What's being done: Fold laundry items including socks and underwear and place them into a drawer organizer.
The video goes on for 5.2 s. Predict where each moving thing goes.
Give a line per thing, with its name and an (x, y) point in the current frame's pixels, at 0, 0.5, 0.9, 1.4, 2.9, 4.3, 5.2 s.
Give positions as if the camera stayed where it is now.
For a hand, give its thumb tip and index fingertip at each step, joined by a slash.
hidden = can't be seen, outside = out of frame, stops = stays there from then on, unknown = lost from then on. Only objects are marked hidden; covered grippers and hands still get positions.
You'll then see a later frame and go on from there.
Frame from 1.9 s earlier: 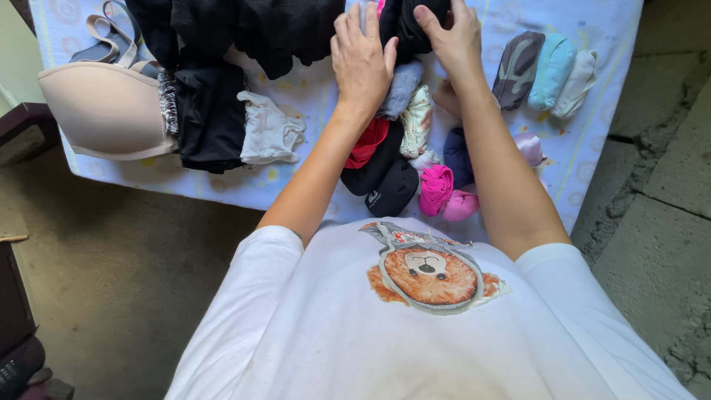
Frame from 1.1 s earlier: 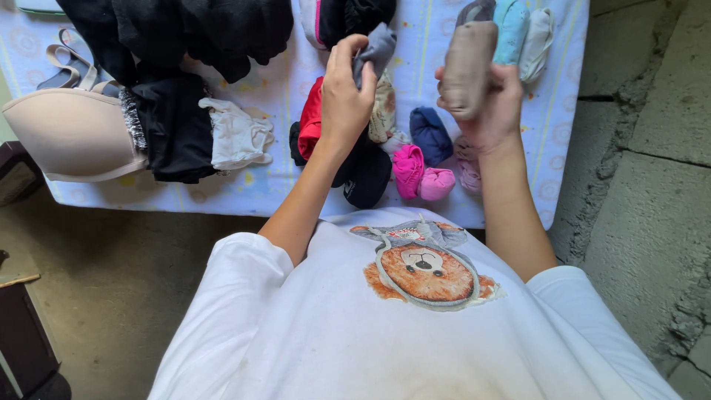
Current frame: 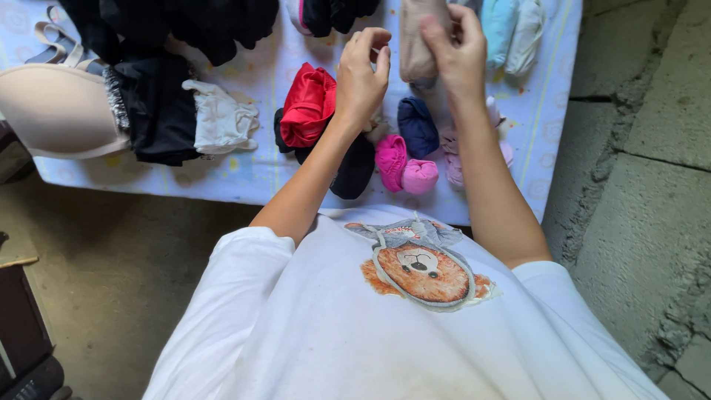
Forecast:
gray-blue rolled underwear: (427, 38) (425, 20) stops
beige rolled underwear: (422, 40) (432, 10) stops
cream floral rolled underwear: (375, 118) (346, 76) (332, 60) (342, 64) (514, 48) stops
pale lilac-pink rolled underwear: (472, 144) (472, 144) (416, 125) (400, 126) (489, 96) (573, 30) (573, 30)
pink rolled underwear: (420, 176) (420, 176) (420, 176) (420, 176) (421, 131) (484, 31) (484, 31)
magenta rolled underwear: (391, 162) (391, 162) (391, 162) (391, 162) (391, 162) (388, 132) (461, 88)
navy rolled underwear: (418, 126) (418, 126) (418, 126) (418, 126) (418, 126) (406, 73) (480, 65)
left hand: (386, 48)/(384, 36) (346, 64)/(326, 45) (343, 82)/(315, 34) (351, 67)/(333, 24) (420, 122)/(414, 107) (384, 118)/(386, 100) (461, 61)/(455, 37)
right hand: (426, 21)/(437, 9) (385, 13)/outside (440, 80)/(435, 74) (403, 122)/(408, 87) (497, 103)/(498, 94) (413, 99)/(408, 55) (489, 79)/(501, 54)

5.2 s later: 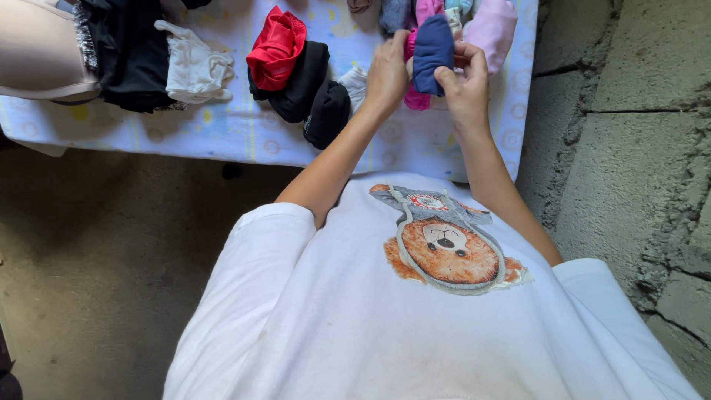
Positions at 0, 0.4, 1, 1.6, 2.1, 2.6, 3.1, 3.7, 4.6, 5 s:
magenta rolled underwear: (416, 80) (422, 88) (430, 62) (518, 14) stops
navy rolled underwear: (431, 54) (425, 44) (412, 43) outside stops
white-gray rolled garment: (353, 87) hidden hidden (371, 79) (374, 86) (465, 37) outside stops
black sock bundle with white logo: (327, 114) (327, 114) (327, 114) (352, 120) (344, 108) (393, 98) (423, 68) (327, 27) outside outside
black rolled underwear: (300, 82) (300, 82) (300, 82) (300, 82) (300, 82) (300, 82) (300, 82) (335, 65) (374, 45) (383, 44)
red rolled underwear: (277, 49) (277, 49) (277, 49) (277, 49) (277, 49) (277, 49) (277, 49) (277, 49) (277, 49) outside
left hand: (416, 56)/(408, 32) (429, 39)/(403, 27) (401, 40)/(397, 10) (360, 78)/(355, 65) (340, 113)/(345, 89) (394, 86)/(393, 54) (400, 48)/(395, 13) (313, 0)/outside (383, 53)/(363, 9) (360, 19)/outside
right hand: (441, 70)/(451, 46) (427, 59)/(441, 35) (424, 68)/(436, 36) (373, 86)/(380, 75) (368, 93)/(382, 71) (456, 45)/(470, 41) (447, 45)/(433, 12) (359, 22)/(350, 3) outside (403, 9)/(418, 10)

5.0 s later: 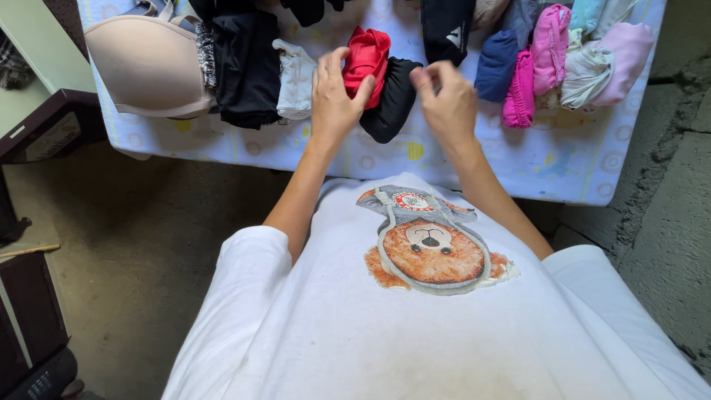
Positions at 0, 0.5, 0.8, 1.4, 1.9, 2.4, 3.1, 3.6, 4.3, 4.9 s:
black rolled underwear: (391, 101) (437, 76) (470, 69) (434, 60) (417, 46) (398, 57) (385, 55) (398, 61) (416, 85) (395, 47)
red rolled underwear: (366, 66) (372, 70) (411, 139) stops
left hand: (371, 78)/(346, 49) (359, 86)/(358, 59) (407, 97)/(407, 89) (412, 62)/(412, 48) (395, 37)/(376, 22) (344, 10)/(353, 17) (329, 5)/(345, 11) (341, 10)/(356, 11) (416, 96)/(403, 78) (395, 40)/(373, 40)
right hand: (413, 73)/(428, 72) (460, 63)/(434, 56) (466, 56)/(431, 59) (474, 39)/outside (467, 31)/(466, 10) (461, 39)/(449, 32) (435, 72)/(432, 54) (455, 54)/(434, 32) (449, 37)/(446, 51) (418, 61)/(415, 46)

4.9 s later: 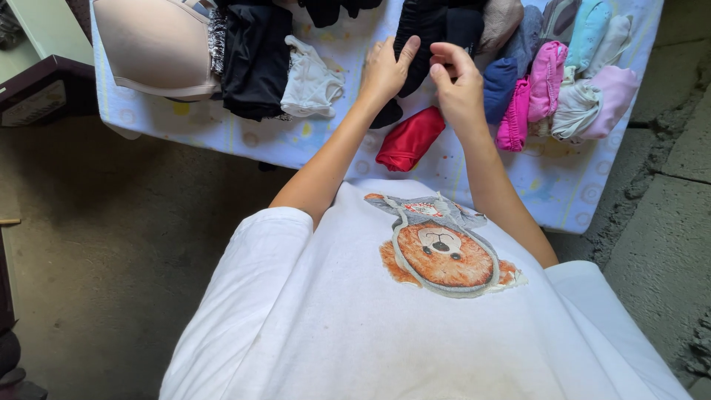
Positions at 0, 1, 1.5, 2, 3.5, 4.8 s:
black rolled underwear: (418, 44) (411, 30) stops
red rolled underwear: (411, 139) (411, 139) (411, 139) (411, 139) (423, 13) outside
small black sock ball: (387, 113) (396, 98) (412, 78) (409, 64) hidden outside
left hand: (416, 41)/(393, 38) (388, 124)/(397, 83) (400, 75)/(419, 80) (406, 67)/(410, 65) outside outside
right hand: (436, 64)/(435, 48) (432, 86)/(428, 76) (444, 85)/(441, 72) (433, 131)/(417, 95) outside/(407, 8) outside

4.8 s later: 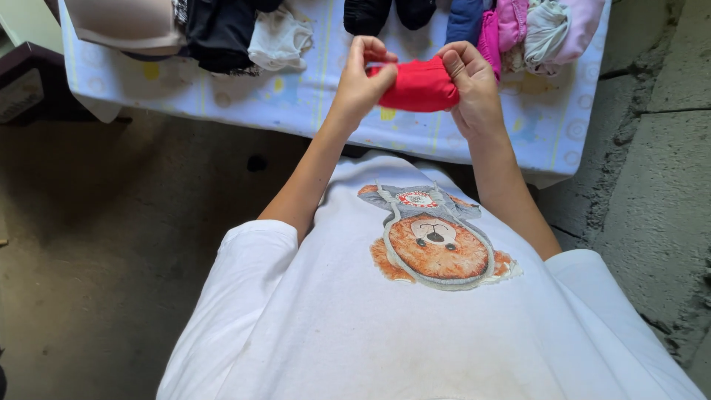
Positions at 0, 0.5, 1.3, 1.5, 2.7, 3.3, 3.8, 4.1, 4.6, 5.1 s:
red rolled underwear: (420, 86) (438, 58) (413, 32) (432, 269) stops
round black sock ball: (257, 163) (257, 163) (257, 163) (257, 163) (257, 163) (220, 198) (149, 219) (66, 230) (150, 240) (330, 211)
left hand: (394, 62)/(383, 50) (418, 45)/(419, 55) (406, 48)/(393, 28) (371, 95)/(364, 89) (188, 237)/(189, 238) (214, 220)/(211, 218) (181, 220)/(163, 221) (146, 214)/(121, 213) (211, 207)/(189, 182) (333, 157)/(322, 156)
right hand: (454, 49)/(441, 54) (494, 39)/(478, 36) (425, 70)/(415, 45) (389, 78)/(384, 65) (202, 195)/(202, 196) (255, 203)/(247, 199) (196, 204)/(197, 206) (136, 195)/(135, 203) (207, 189)/(201, 188) (362, 163)/(354, 156)

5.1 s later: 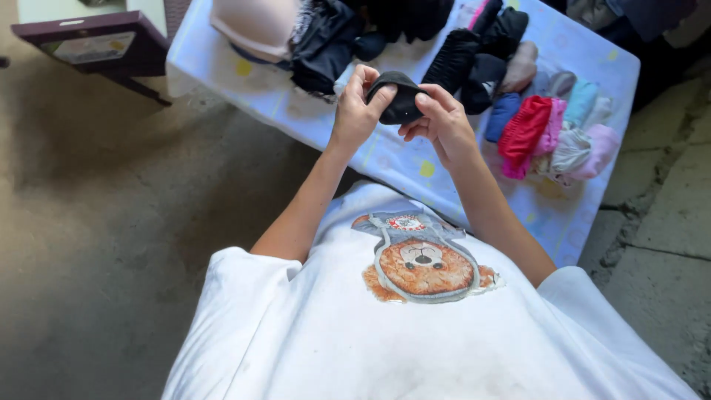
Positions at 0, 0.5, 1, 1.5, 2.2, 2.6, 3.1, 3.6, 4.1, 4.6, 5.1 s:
round black sock ball: (396, 98) (422, 90) (378, 83) (380, 114) (401, 103) (369, 88) stops
beige padded bra: (256, 22) (256, 22) (256, 22) (256, 22) (256, 22) (256, 22) (256, 22) (210, 53) (206, 49) (213, 43) (227, 47)
left hand: (392, 86)/(380, 83) (415, 106)/(411, 70) (371, 57)/(355, 53) (383, 114)/(385, 95) (378, 105)/(381, 95) (345, 86)/(344, 75) (226, 49)/(198, 32) (205, 43)/(189, 10) (210, 43)/(216, 21) (220, 41)/(206, 12) (234, 22)/outside
right hand: (421, 98)/(413, 93) (442, 106)/(445, 93) (402, 114)/(406, 115) (410, 106)/(400, 108) (410, 103)/(425, 99) (385, 89)/(393, 66) (294, 50)/(291, 38) (209, 44)/(225, 13) (211, 44)/(233, 20) (216, 37)/(237, 15) (271, 35)/(280, 16)

